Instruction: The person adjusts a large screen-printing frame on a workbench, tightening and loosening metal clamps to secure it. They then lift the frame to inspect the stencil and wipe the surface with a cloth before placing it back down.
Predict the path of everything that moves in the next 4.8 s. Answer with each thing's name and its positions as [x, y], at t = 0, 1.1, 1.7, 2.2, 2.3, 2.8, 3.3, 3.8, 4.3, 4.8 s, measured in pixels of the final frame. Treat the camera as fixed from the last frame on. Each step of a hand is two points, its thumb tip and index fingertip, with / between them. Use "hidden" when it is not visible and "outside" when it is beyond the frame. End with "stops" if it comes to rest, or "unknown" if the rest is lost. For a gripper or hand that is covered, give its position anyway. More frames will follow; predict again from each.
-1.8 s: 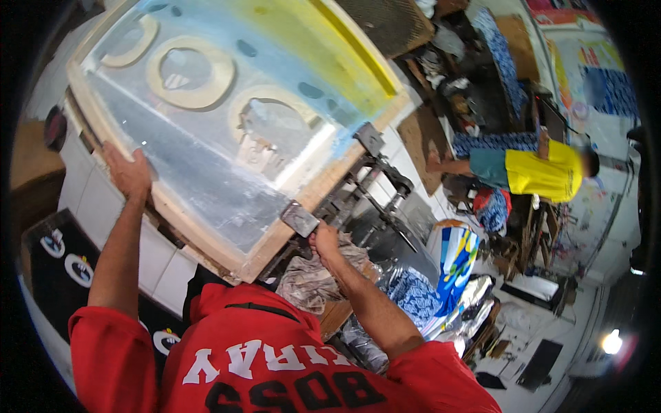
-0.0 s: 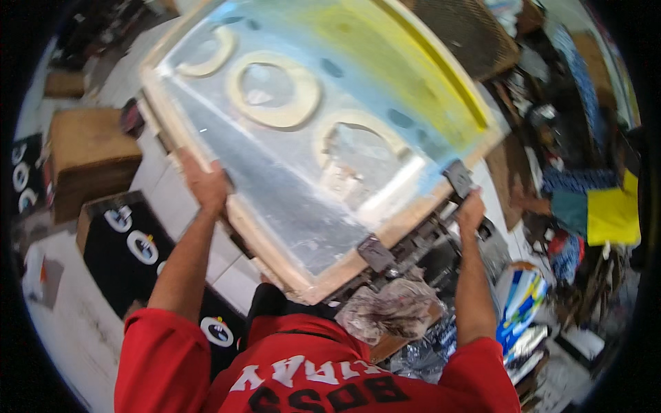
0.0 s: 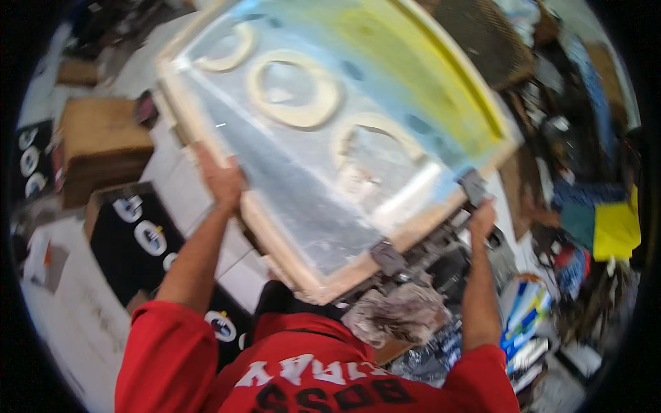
wooden screen-printing frame: [333, 119] [323, 107] [323, 105] [330, 117] stops
right hand: [482, 202]/[478, 207] [417, 259]/[411, 264] [423, 255]/[413, 256] [481, 232]/[479, 229] [492, 209]/[492, 205] [491, 197]/[476, 206] [485, 192]/[471, 201] [411, 265]/[405, 268] [409, 258]/[394, 269] [400, 254]/[391, 268]

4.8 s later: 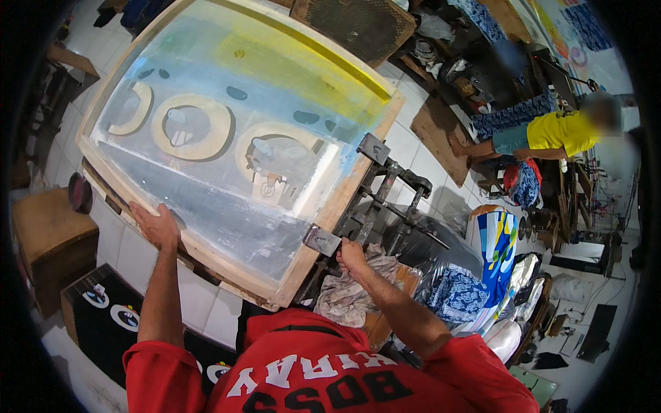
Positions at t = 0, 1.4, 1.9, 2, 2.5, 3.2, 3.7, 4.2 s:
wooden screen-printing frame: [238, 142] [232, 135] [227, 114] stops
left hand: [157, 204]/[130, 202] [154, 204]/[129, 201] [170, 196]/[140, 198] [171, 194]/[137, 197] [165, 328]/[161, 327] [117, 286]/[120, 287] [51, 220]/[54, 224] [59, 161]/[61, 162]
right hand: [342, 237]/[339, 253] [389, 154]/[379, 165] [364, 270]/[342, 277] [367, 402]/[325, 389] unknown

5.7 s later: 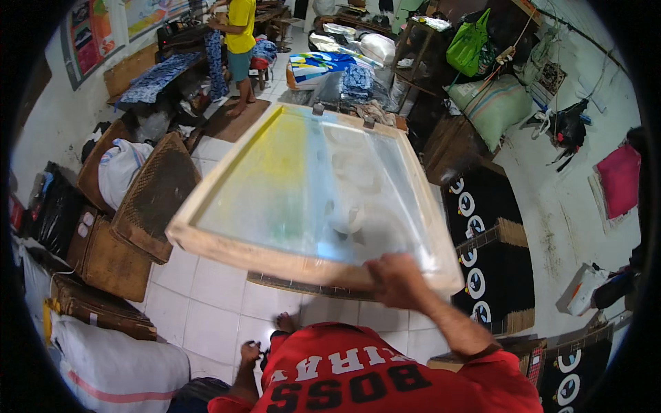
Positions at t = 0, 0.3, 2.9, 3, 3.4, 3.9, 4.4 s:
wooden screen-printing frame: [320, 186] [326, 118] hidden [323, 61] [347, 167] [320, 213] [320, 217]
left hand: [260, 341]/[255, 340] [233, 274]/[234, 278] [261, 256]/[236, 248] [254, 238]/[228, 227] [150, 232]/[190, 187] [233, 281]/[241, 285] [242, 285]/[240, 290]
right hand: [380, 289]/[373, 269] [461, 165]/[458, 127] unknown

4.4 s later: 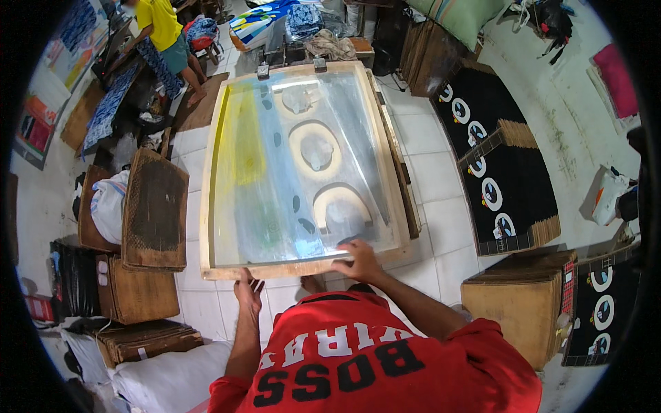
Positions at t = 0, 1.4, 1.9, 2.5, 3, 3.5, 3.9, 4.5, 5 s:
wooden screen-printing frame: [299, 170] [297, 156] stops
stained beige rag: [330, 45] [330, 45] [330, 45] [330, 45] [330, 45] [332, 46] [331, 54] [343, 36] [354, 10]
left hand: [242, 269]/[245, 272] [406, 209]/[391, 183] [397, 197]/[378, 175] [386, 101]/[369, 87] [365, 66]/[352, 57] [354, 58]/[337, 55] [349, 53]/[336, 57] [345, 47]/[340, 50] [369, 25]/[359, 28]
right hand: [340, 261]/[343, 248] [452, 272]/[455, 272] [496, 200]/[494, 204] [470, 167]/[469, 171] [433, 90]/[434, 93] [321, 35]/[316, 35] [316, 48]/[313, 49] [346, 26]/[339, 34] [358, 1]/[341, 9]

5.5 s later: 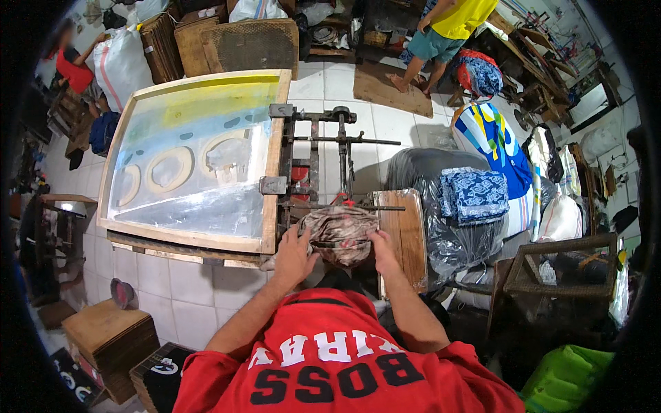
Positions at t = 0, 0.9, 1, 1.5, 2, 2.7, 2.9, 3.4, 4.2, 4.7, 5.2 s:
red cord: [346, 202] [343, 209] [342, 215] [359, 177] [421, 171] [411, 207] [407, 208] [400, 208] [347, 209] [364, 196] [373, 197]
metal wrench: hidden hidden hidden hidden hidden [501, 149] [497, 145] [494, 155] [361, 172] [391, 178] [402, 206]
left hand: [316, 257]/[309, 231] [307, 248]/[309, 242] [306, 234]/[311, 227] [333, 217]/[331, 213] [337, 209]/[330, 215] [324, 216]/[324, 220] [322, 213]/[323, 214] [326, 197]/[331, 197] [328, 168]/[333, 186] [333, 176]/[333, 180] [356, 149]/[367, 157]
right hand: [373, 226]/[371, 224] [332, 199]/[331, 196] [330, 207]/[329, 204] [375, 128]/[374, 134] [503, 126]/[480, 122] [492, 167]/[476, 160] [488, 167]/[468, 166] [476, 168]/[454, 171] [348, 196]/[354, 195] [369, 190]/[381, 189] [387, 233]/[407, 232]

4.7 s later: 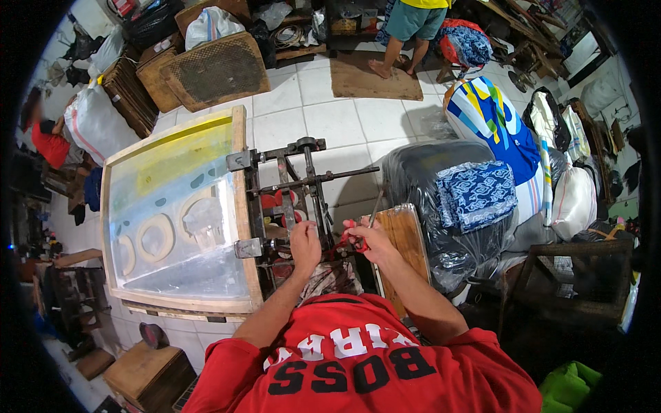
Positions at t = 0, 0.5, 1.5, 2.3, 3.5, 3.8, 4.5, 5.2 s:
red cord: [345, 240] [347, 255] [319, 298] [331, 286] [326, 274] [321, 272] [324, 270] [304, 279]
metal wrench: [374, 212] [381, 262] [294, 242] [281, 243] [285, 245] [283, 246] [284, 245] [292, 243]
left hand: [309, 223]/[311, 221] [327, 190]/[340, 198] [276, 309]/[284, 301] [299, 297]/[297, 291] [301, 268]/[302, 263] [300, 267]/[302, 262] [303, 268]/[305, 264] [265, 276]/[267, 281]
right hand: [350, 230]/[364, 225] [366, 293]/[387, 291] [311, 255]/[315, 246] [301, 241]/[292, 240] [305, 244]/[295, 241] [313, 243]/[299, 241] [287, 237]/[278, 210] [306, 248]/[308, 239]

